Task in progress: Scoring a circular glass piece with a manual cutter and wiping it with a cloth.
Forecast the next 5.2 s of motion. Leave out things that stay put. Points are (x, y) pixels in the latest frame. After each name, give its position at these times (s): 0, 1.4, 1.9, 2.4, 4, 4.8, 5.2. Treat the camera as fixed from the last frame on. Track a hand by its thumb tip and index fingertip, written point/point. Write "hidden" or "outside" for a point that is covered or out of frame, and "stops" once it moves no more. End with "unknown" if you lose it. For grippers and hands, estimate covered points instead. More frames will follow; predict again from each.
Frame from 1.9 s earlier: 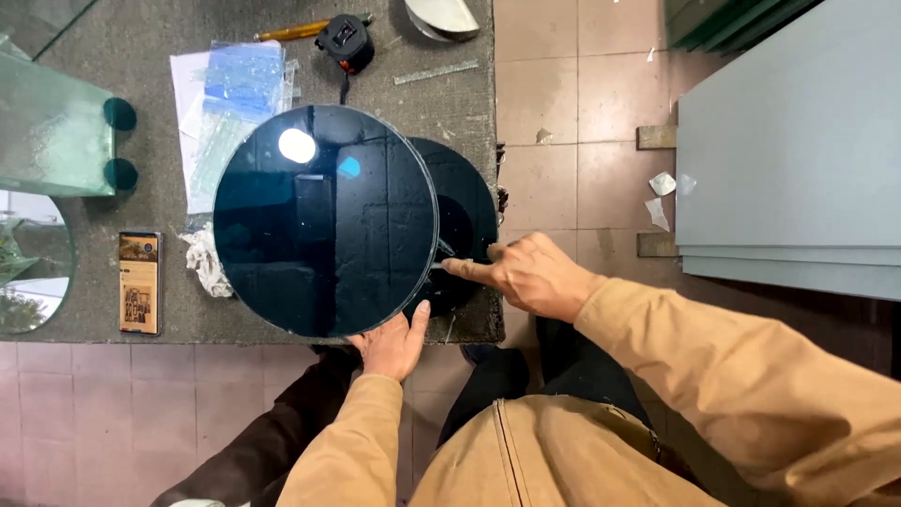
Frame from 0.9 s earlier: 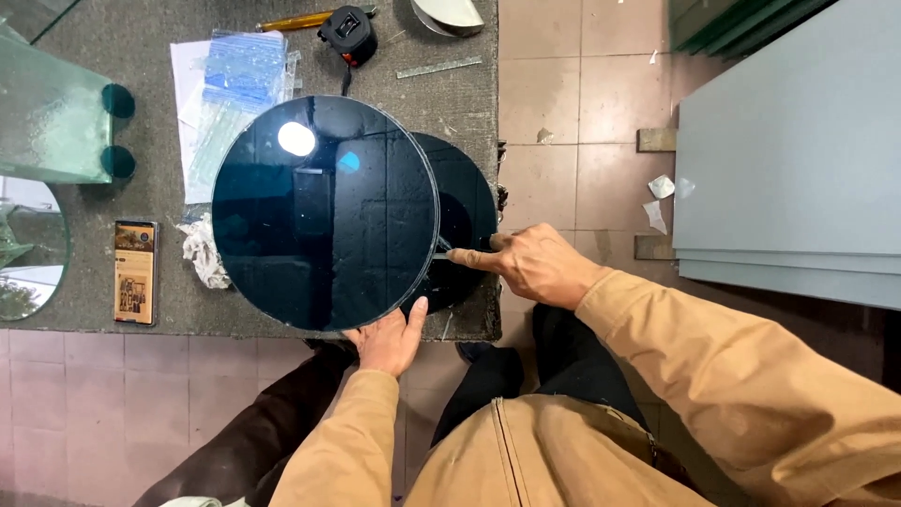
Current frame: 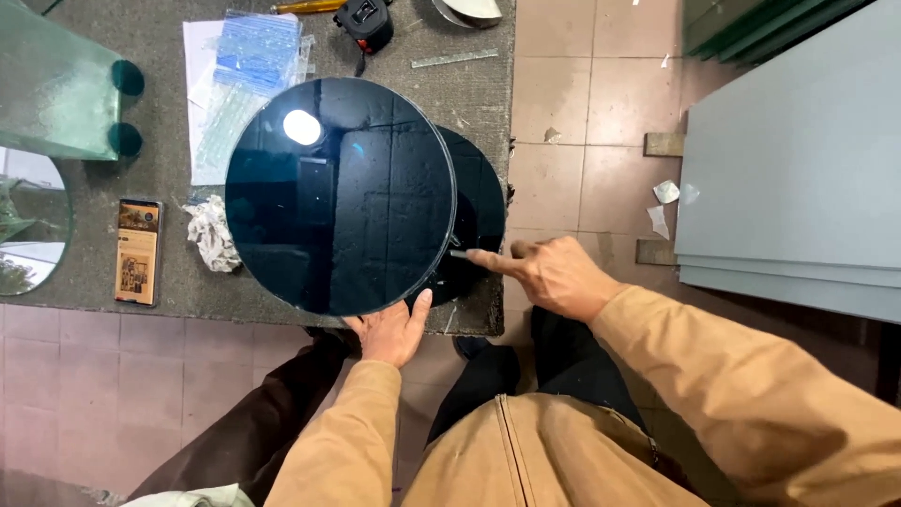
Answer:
silver utility knife: (490, 262) (460, 295) (459, 294) (456, 294) (501, 308) (489, 154) (485, 99)
crumpled white cloth: (213, 234) (213, 234) (213, 234) (213, 234) (213, 234) (223, 221) (434, 399)
left hand: (430, 293)/(394, 272) (432, 296)/(398, 276) (430, 294)/(398, 275) (432, 292)/(398, 271) (430, 289)/(404, 284) (254, 232)/(210, 229) (468, 372)/(444, 375)
right hand: (518, 262)/(470, 251) (482, 313)/(458, 269) (483, 322)/(464, 273) (475, 313)/(455, 270) (539, 336)/(534, 288) unknown

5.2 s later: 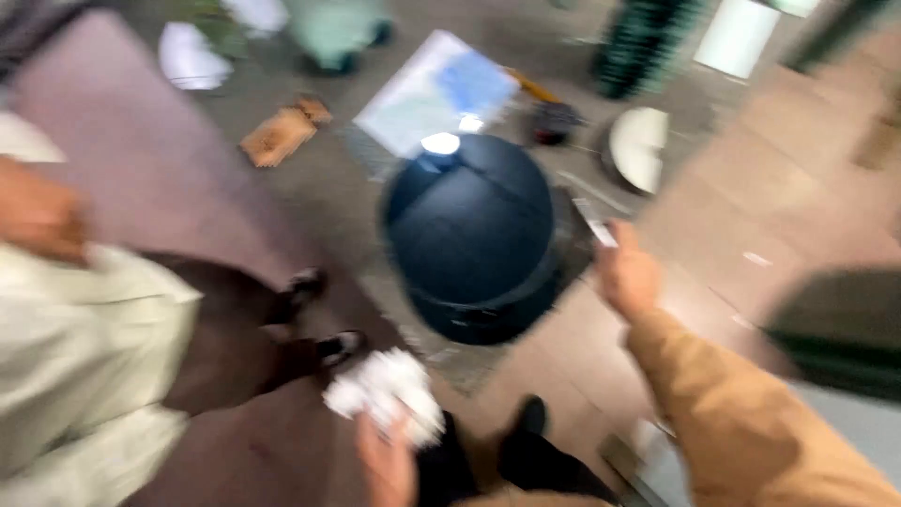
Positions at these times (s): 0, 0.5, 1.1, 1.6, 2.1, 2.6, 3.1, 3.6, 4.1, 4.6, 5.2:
crumpled white cloth: (386, 394) (474, 409) (455, 315) (454, 326) (468, 351) (442, 320) (449, 329) (446, 332) (463, 336) (368, 365) (516, 334)
left hand: (420, 400)/(401, 387) (459, 399)/(479, 387) (397, 391)/(405, 373) (441, 193)/(420, 139) (476, 194)/(451, 135) (476, 202)/(458, 140) (477, 199)/(459, 136) (477, 201)/(459, 138) (475, 198)/(455, 138) (474, 200)/(455, 140) (480, 203)/(462, 136)
right hand: (623, 246)/(626, 227) (484, 410)/(484, 359) (464, 311)/(486, 285) (470, 303)/(479, 302) (474, 340)/(482, 327) (470, 303)/(478, 299) (467, 312)/(470, 310) (462, 305)/(470, 312) (443, 355)/(462, 335) (371, 363)/(385, 350) (510, 345)/(526, 338)

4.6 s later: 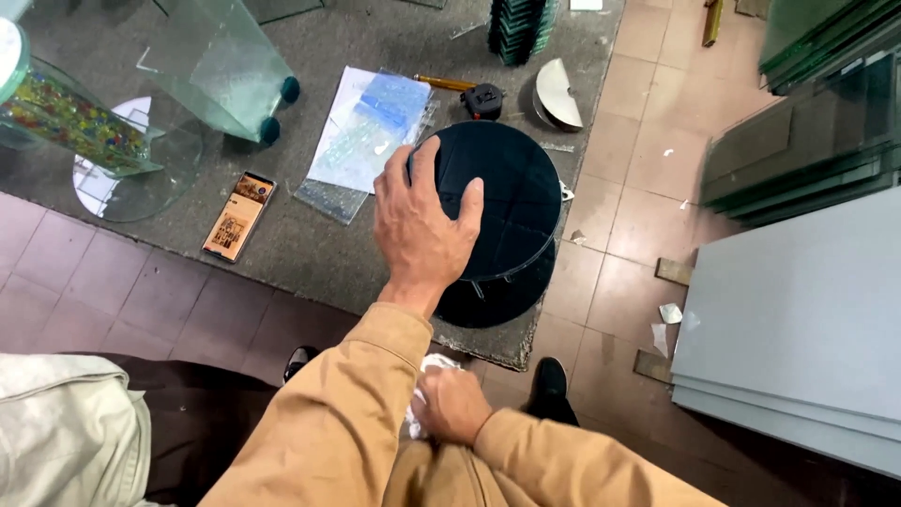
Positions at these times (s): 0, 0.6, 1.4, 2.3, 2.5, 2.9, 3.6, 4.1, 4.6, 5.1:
crumpled white cloth: (427, 387) (539, 295) (538, 228) (500, 217) (509, 224) (495, 215) (533, 369) (485, 380) (417, 236) (507, 343)
left hand: (475, 182)/(433, 140) (479, 182)/(438, 134) (488, 170)/(444, 125) (493, 162)/(452, 114) (492, 168)/(448, 120) (490, 169)/(447, 121) (457, 183)/(409, 149) (513, 390)/(467, 348) (428, 261)/(401, 230) (500, 364)/(489, 341)
right hand: (422, 388)/(427, 371) (535, 308)/(544, 296) (537, 237)/(529, 231) (492, 248)/(483, 239) (503, 264)/(498, 261) (490, 249)/(486, 246) (545, 390)/(531, 389) (482, 351)/(474, 360) (555, 375)/(552, 370) (549, 374)/(545, 373)

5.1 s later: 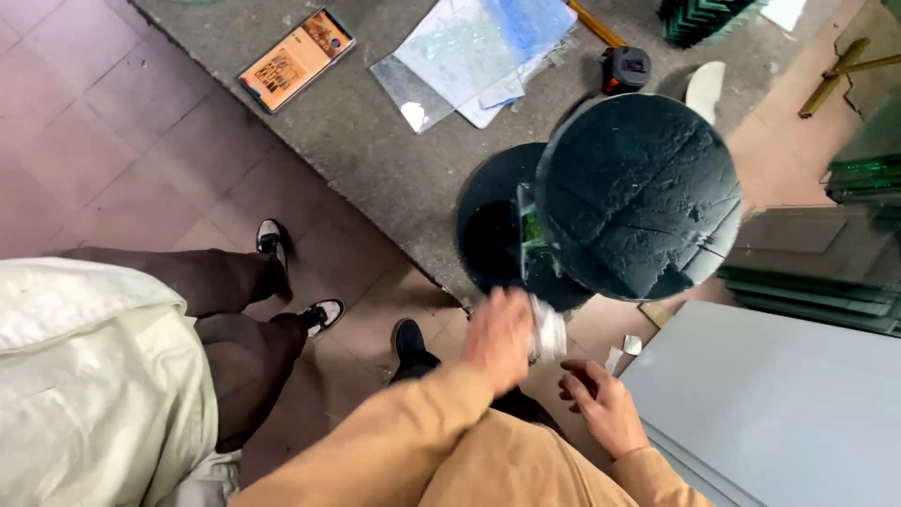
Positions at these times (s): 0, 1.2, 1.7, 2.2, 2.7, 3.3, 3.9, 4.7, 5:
dark round glass stand with two discs: (619, 204) (619, 204) (619, 204) (619, 204) (619, 204) (619, 204) (619, 204) (617, 211) (582, 235)
crumpled white cloth: (543, 330) (521, 302) (546, 287) (547, 293) (557, 336) (558, 333) (614, 371) (617, 335) (658, 326)
left hand: (526, 345)/(526, 320) (539, 298)/(523, 277) (570, 291)/(549, 269) (582, 312)/(556, 259) (588, 346)/(568, 318) (588, 355)/(578, 319) (626, 362)/(608, 335) (653, 244)/(586, 204) (590, 244)/(535, 223)
right hand: (570, 376)/(561, 371) (629, 364)/(616, 354) (633, 363)/(621, 353) (623, 369)/(610, 360) (628, 371)/(616, 358) (622, 380)/(609, 365) (668, 398)/(635, 335) (642, 333)/(646, 318) (666, 308)/(660, 301)

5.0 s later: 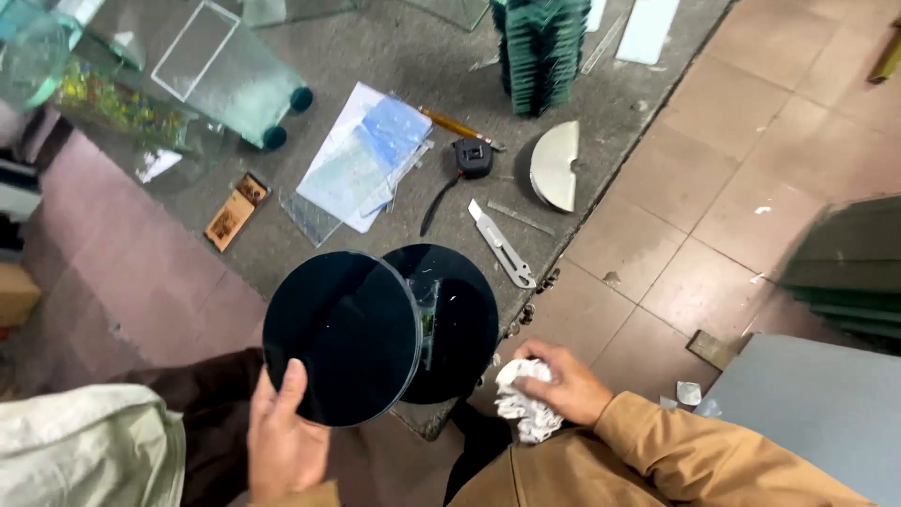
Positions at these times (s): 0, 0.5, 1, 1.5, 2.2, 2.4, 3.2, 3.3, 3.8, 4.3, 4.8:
silver utility knife: (501, 245) (501, 245) (501, 245) (501, 245) (488, 243) (495, 257) (463, 325) (467, 312) stops
crumpled white cloth: (527, 399) (481, 264) (506, 353) (434, 166) (426, 165) stops
left hand: (285, 363)/(286, 340) (267, 323)/(264, 306) (301, 299)/(251, 286) (300, 307)/(248, 293) (322, 288)/(285, 251) (321, 289)/(289, 251) (326, 283)/(292, 247) stops
right hand: (513, 382)/(513, 375) (481, 222)/(486, 228) (436, 362)/(444, 353) (454, 139)/(483, 119) (502, 280)/(498, 246) (494, 275)/(493, 246) (470, 342)/(460, 308) (473, 338)/(462, 303) (477, 334)/(465, 300) (475, 331)/(465, 297) (473, 341)/(463, 306)

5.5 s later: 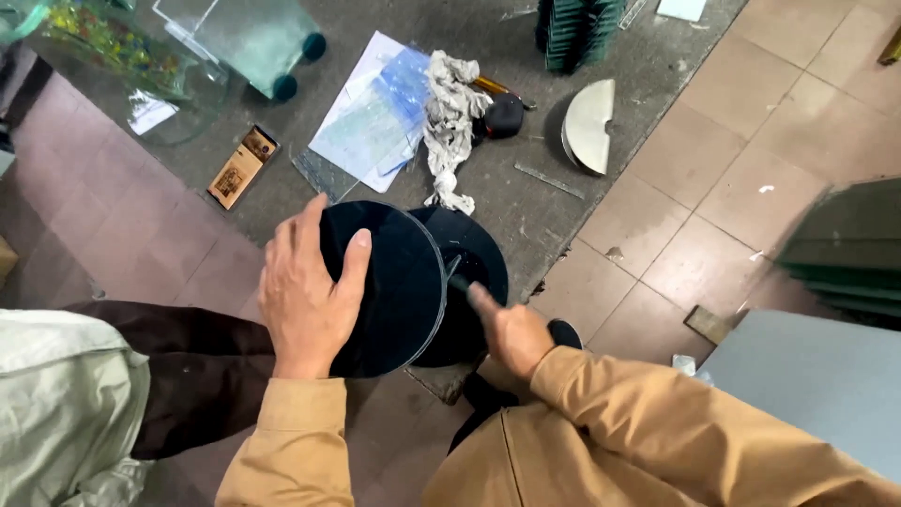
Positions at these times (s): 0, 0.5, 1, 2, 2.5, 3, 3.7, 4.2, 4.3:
silver utility knife: (472, 293) (463, 340) (467, 330) (474, 299) (483, 289) (487, 270) (485, 283) stops
left hand: (367, 236)/(324, 204) (367, 238)/(326, 206) (366, 240)/(323, 205) (365, 239)/(324, 204) (360, 241)/(323, 205) (347, 229)/(299, 215) stops
right hand: (488, 325)/(475, 288) (476, 356)/(457, 320) (482, 349)/(471, 307) (493, 330)/(476, 294) (496, 311)/(478, 280) (503, 295)/(489, 261) (508, 304)/(474, 275) stops

